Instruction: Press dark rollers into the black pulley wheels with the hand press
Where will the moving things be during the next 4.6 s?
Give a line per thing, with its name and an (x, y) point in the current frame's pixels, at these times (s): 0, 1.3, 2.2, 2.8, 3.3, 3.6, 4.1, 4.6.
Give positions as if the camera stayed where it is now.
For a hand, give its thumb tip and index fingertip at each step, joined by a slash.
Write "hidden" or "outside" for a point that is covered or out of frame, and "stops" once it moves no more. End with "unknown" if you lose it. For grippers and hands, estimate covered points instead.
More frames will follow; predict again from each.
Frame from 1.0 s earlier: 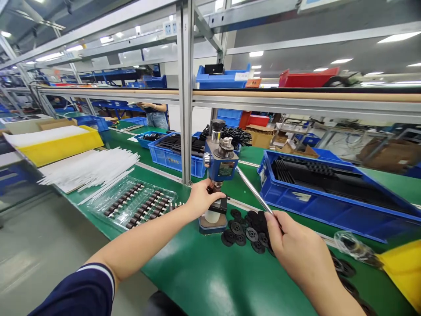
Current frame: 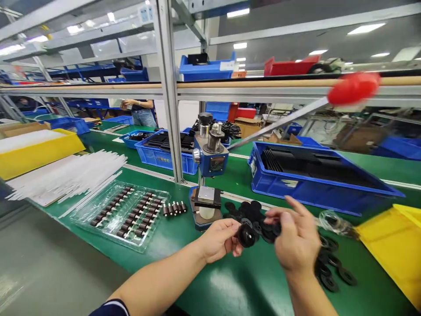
black pulley wheel with fitted roller: (247, 234) (237, 241) (237, 238) (243, 262) (234, 240) stops
left hand: (240, 226)/(242, 234) (234, 231)/(238, 233) (233, 227)/(236, 230) (248, 257)/(246, 255) (232, 229)/(236, 241) (232, 231)/(239, 243) (233, 230)/(239, 242) (233, 230)/(235, 235)
right hand: (284, 215)/(285, 199) (248, 241)/(243, 230) (248, 239)/(243, 234) (263, 230)/(259, 230) (238, 243)/(238, 230) (232, 248)/(236, 231) stops

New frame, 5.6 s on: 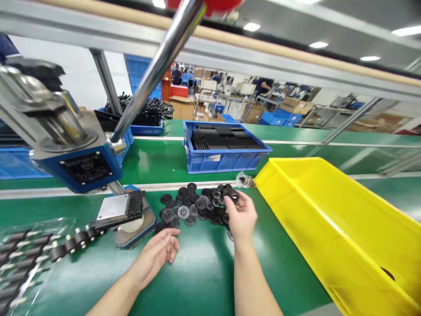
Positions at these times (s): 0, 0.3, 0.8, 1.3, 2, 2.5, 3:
black pulley wheel with fitted roller: (233, 197) (302, 195) (299, 238) (288, 262) (325, 213) hidden hidden
left hand: (170, 235)/(179, 233) (177, 239)/(182, 238) (178, 243)/(181, 241) (186, 253)/(187, 252) (185, 255)/(186, 253) (185, 257)/(188, 253) (84, 263)/(87, 249)
right hand: (227, 199)/(235, 192) (295, 197)/(316, 200) (201, 200)/(206, 193) (284, 261)/(289, 249) (313, 210)/(325, 209) (254, 220)/(257, 215) (185, 226)/(190, 214)

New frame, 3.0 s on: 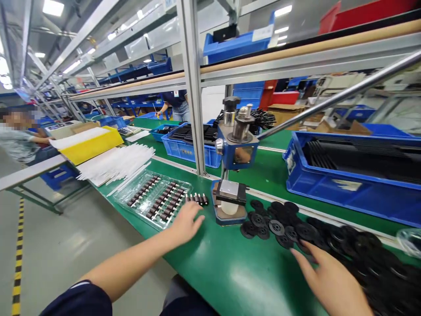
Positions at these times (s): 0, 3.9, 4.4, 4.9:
dark roller with white shaft: hidden (212, 233) (246, 248) (246, 243)
flat black pulley disc: hidden (261, 236) (254, 240) (250, 240)
left hand: (202, 219)/(204, 212) (219, 246)/(219, 232) (255, 256)/(252, 250) (252, 248)/(251, 251)
right hand: (282, 248)/(287, 240) (260, 236)/(263, 231) (257, 242)/(254, 235) (254, 248)/(249, 233)

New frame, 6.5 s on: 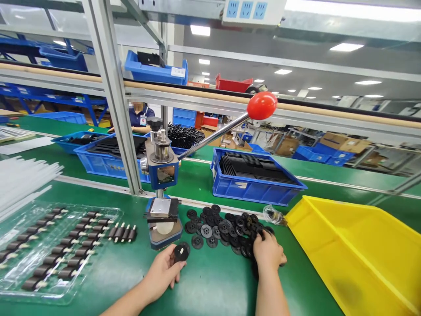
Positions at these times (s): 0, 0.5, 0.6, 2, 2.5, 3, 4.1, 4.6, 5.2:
dark roller with white shaft: (180, 253) (179, 254) (180, 256) (170, 248) (172, 247) (174, 248) (172, 251) (174, 250) hidden
flat black pulley disc: (181, 252) (180, 252) (181, 255) (172, 246) (173, 246) (175, 247) (174, 249) (176, 249) (174, 252)
black pulley wheel with hub: hidden (260, 234) (261, 236) (181, 260) (182, 261) (189, 253) (189, 254) (187, 246) (177, 255)
left hand: (186, 261)/(183, 259) (185, 261)/(182, 258) (185, 261)/(183, 259) (178, 250)/(176, 248) (178, 251)/(178, 252) (180, 252)/(178, 255) (180, 255)/(178, 253) (177, 258)/(178, 258) (176, 261)/(182, 246)
right hand: (260, 235)/(261, 231) (257, 233)/(259, 231) (257, 233)/(261, 233) (182, 263)/(182, 253) (183, 270)/(180, 260) (190, 260)/(187, 249) (187, 260)/(189, 249) (186, 252)/(189, 238) (175, 262)/(178, 244)

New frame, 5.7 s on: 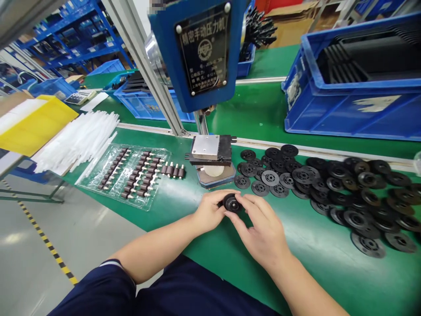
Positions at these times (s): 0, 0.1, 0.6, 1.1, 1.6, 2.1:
dark roller with white shaft: hidden hidden hidden (224, 200) (223, 199) (182, 134)
flat black pulley disc: (229, 202) (228, 202) (228, 202) (233, 198) (233, 200) (195, 145)
black pulley wheel with hub: (233, 205) (232, 205) (231, 205) (239, 200) (241, 198) (198, 149)
left hand: (233, 205)/(240, 195) (233, 205)/(240, 196) (231, 203)/(240, 199) (237, 208)/(234, 195) (236, 206)/(228, 197) (198, 141)/(196, 129)
right hand: (231, 212)/(235, 196) (231, 212)/(235, 197) (229, 211)/(232, 197) (235, 210)/(239, 192) (258, 188)/(252, 197) (252, 190)/(251, 190)

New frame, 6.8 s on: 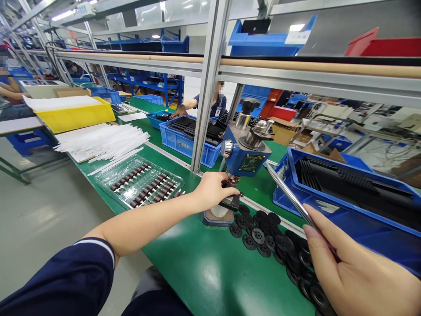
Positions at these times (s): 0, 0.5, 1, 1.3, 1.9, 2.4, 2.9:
metal press lever with red knob: (299, 207) (302, 211) (287, 208) (290, 207) (285, 208) (288, 210) hidden
right hand: (311, 232)/(312, 207) (307, 230)/(304, 209) (291, 227)/(300, 211) (293, 227)/(296, 210) (290, 227)/(303, 234) (291, 229)/(305, 228) unknown

